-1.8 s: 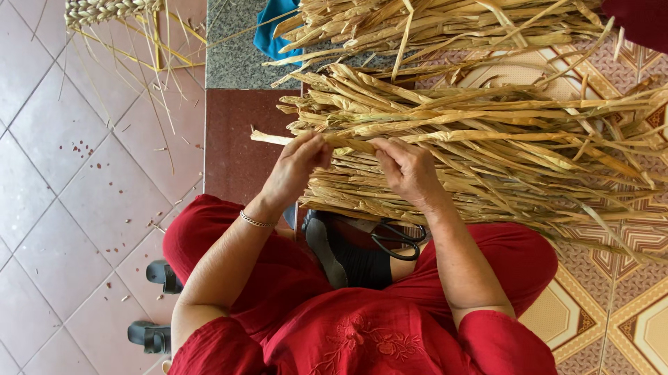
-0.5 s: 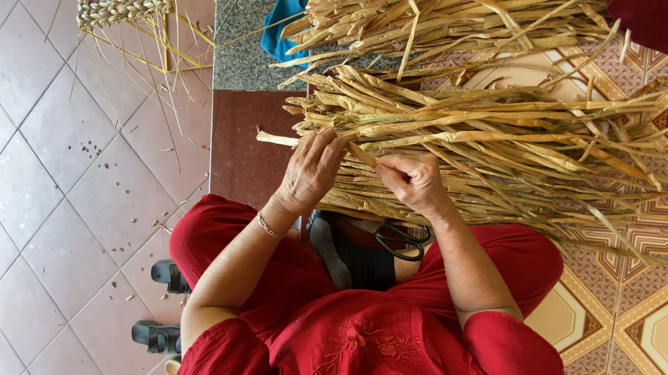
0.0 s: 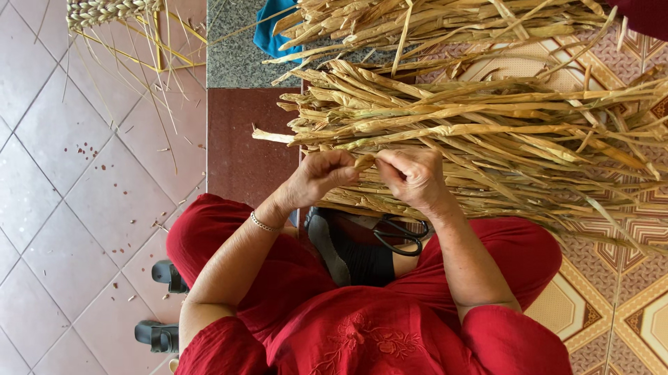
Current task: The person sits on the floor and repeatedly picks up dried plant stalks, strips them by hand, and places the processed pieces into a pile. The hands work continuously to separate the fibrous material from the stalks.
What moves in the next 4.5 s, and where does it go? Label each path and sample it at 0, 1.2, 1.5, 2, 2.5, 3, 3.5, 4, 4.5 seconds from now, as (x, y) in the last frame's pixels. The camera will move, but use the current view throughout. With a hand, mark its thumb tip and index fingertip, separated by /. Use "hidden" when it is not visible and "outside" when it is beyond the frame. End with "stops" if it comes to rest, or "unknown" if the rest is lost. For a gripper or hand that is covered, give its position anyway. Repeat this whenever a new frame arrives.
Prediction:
dried plant stalk: (412, 167) (428, 150) (431, 154) (419, 162) (416, 167) (419, 162) (419, 159) (415, 164) (412, 169)
left hand: (354, 174)/(356, 175) (311, 141)/(322, 136) (291, 135)/(288, 94) (348, 157)/(361, 130) (344, 151)/(340, 136) (354, 170)/(357, 174) (351, 162)/(349, 158) (365, 174)/(370, 151) (367, 169)/(366, 159)
right hand: (381, 157)/(376, 155) (389, 159)/(391, 142) (405, 157)/(408, 145) (392, 156)/(391, 157) (391, 161)/(387, 160) (391, 149)/(387, 146) (382, 154)/(380, 148) (383, 154)/(379, 150) (378, 158)/(373, 155)

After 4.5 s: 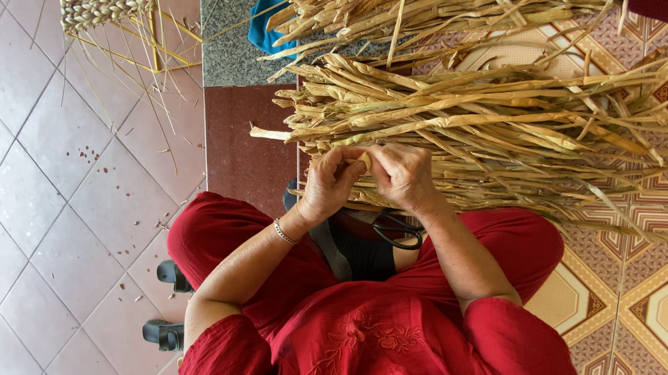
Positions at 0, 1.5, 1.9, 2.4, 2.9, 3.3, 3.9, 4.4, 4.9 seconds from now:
dried plant stalk: hidden hidden hidden (428, 157) (420, 149) (412, 155) (407, 172) (411, 159) (410, 162)
left hand: (362, 165)/(361, 156) (360, 118)/(379, 82) (354, 156)/(363, 134) (343, 165)/(346, 140) (319, 140)/(326, 129) (319, 137)/(321, 135) (319, 139)/(319, 131) (348, 170)/(353, 171) (364, 180)/(367, 147)
right hand: (373, 154)/(367, 151) (456, 116)/(447, 79) (409, 163)/(412, 163) (407, 156)/(405, 159) (381, 147)/(376, 139) (374, 144)/(370, 147) (366, 158)/(360, 156) (378, 147)/(371, 146) (374, 154)/(371, 145)

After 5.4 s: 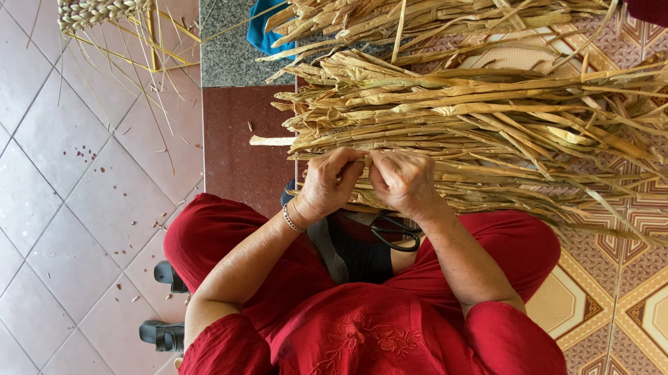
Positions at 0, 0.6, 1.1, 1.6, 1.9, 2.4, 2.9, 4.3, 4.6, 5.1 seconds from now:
dried plant stalk: (412, 167) (431, 155) (430, 155) (426, 163) (423, 157) (422, 156) (416, 164) (510, 74) (535, 87) (550, 126)
left hand: (358, 163)/(361, 154) (348, 147)/(348, 118) (344, 146)/(343, 145) (348, 148)/(342, 135) (361, 158)/(360, 161) (370, 160)/(376, 142) (366, 149)/(365, 148) (470, 110)/(471, 138) (466, 146)/(464, 172) (446, 197)/(449, 216)
right hand: (372, 158)/(368, 149) (393, 156)/(391, 143) (392, 153)/(390, 145) (380, 155)/(380, 149) (385, 147)/(384, 143) (389, 147)/(387, 142) (375, 150)/(375, 152) (523, 52)/(501, 62) (595, 35)/(574, 37) (660, 47)/(647, 45)

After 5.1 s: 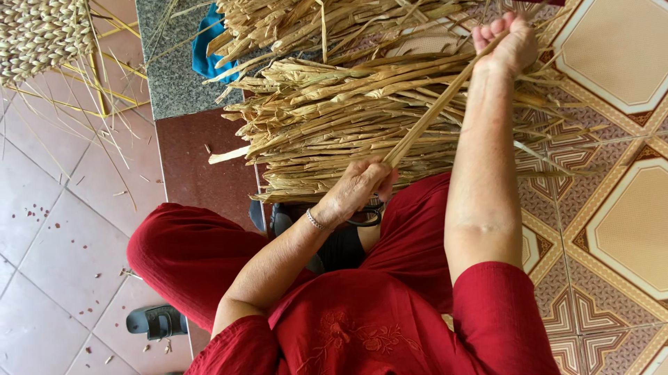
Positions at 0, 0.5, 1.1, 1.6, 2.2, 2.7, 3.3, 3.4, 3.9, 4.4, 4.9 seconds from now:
dried plant stalk: (451, 92) (444, 115) (395, 101) hidden hidden hidden hidden hidden hidden hidden hidden
dried plant stalk: hidden hidden hidden hidden (397, 128) (395, 141) (392, 108) (401, 104) (397, 97) (418, 106) (436, 111)
left hand: (381, 167)/(387, 183) (364, 191)/(371, 195) (271, 124)/(272, 119) (278, 132)/(273, 114) (308, 158)/(309, 153) (316, 153)/(311, 153) (332, 162)/(335, 159) (339, 167)/(343, 164) (378, 125)/(385, 143) (390, 147)/(396, 164) (388, 173)/(394, 190)
right hand: (517, 16)/(508, 16) (499, 63)/(489, 65) (418, 105)/(416, 116) (374, 147)/(374, 149) (398, 130)/(393, 119) (372, 139)/(370, 139) (393, 108)/(385, 113) (396, 100)/(386, 106) (398, 91)/(384, 105) (436, 78)/(421, 89) (459, 81)/(442, 88)

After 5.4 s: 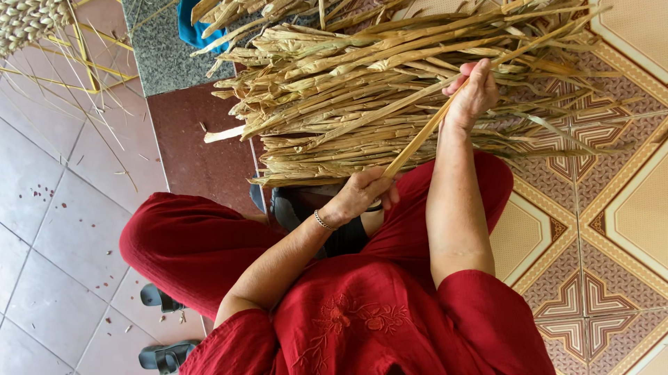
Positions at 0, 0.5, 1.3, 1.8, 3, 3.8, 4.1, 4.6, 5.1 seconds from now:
dried plant stalk: (462, 89) (432, 91) (405, 57) hidden hidden hidden hidden hidden hidden
dried plant stalk: hidden hidden hidden (390, 129) (383, 126) (378, 141) (377, 138) (372, 141) (371, 141)
left hand: (384, 178)/(394, 182) (319, 138)/(319, 136) (274, 95)/(270, 84) (304, 127)/(307, 121) (296, 136)/(295, 127) (302, 136)/(299, 131) (319, 151)/(320, 152) (333, 158)/(331, 137) (332, 153)/(332, 143)
right hand: (486, 61)/(464, 72) (427, 91)/(424, 104) (357, 127)/(358, 124) (361, 129)/(363, 133) (342, 131)/(340, 123) (334, 139)/(333, 133) (342, 134)/(338, 131) (335, 136)/(333, 132) (336, 141)/(335, 141)

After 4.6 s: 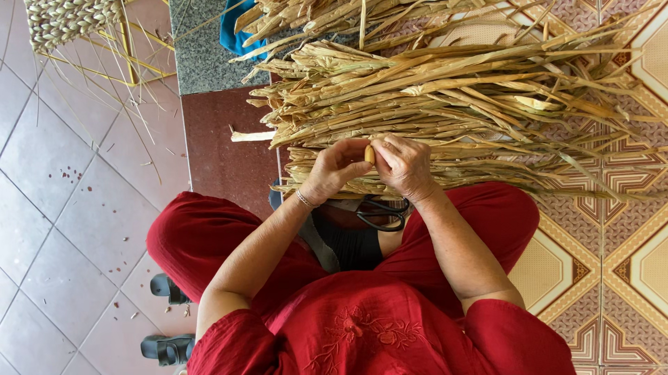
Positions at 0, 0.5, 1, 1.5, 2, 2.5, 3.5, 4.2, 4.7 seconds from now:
dried plant stalk: (409, 154) (406, 154) (409, 154) (409, 152) (424, 103) (436, 73) (502, 109) (506, 112) (462, 105)
left hand: (367, 165)/(368, 145) (365, 161)/(367, 151) (369, 165)/(369, 140) (369, 152)/(369, 145) (350, 127)/(359, 113) (376, 120)/(398, 121) (431, 166)/(427, 185) (410, 189)/(415, 201) (302, 110)/(306, 106)
right hand: (374, 145)/(372, 141) (373, 149)/(372, 149) (378, 147)/(374, 143) (379, 146)/(374, 142) (400, 125)/(408, 131) (434, 77)/(423, 78) (534, 77)/(524, 79) (539, 86)/(527, 89) (488, 85)/(479, 90)

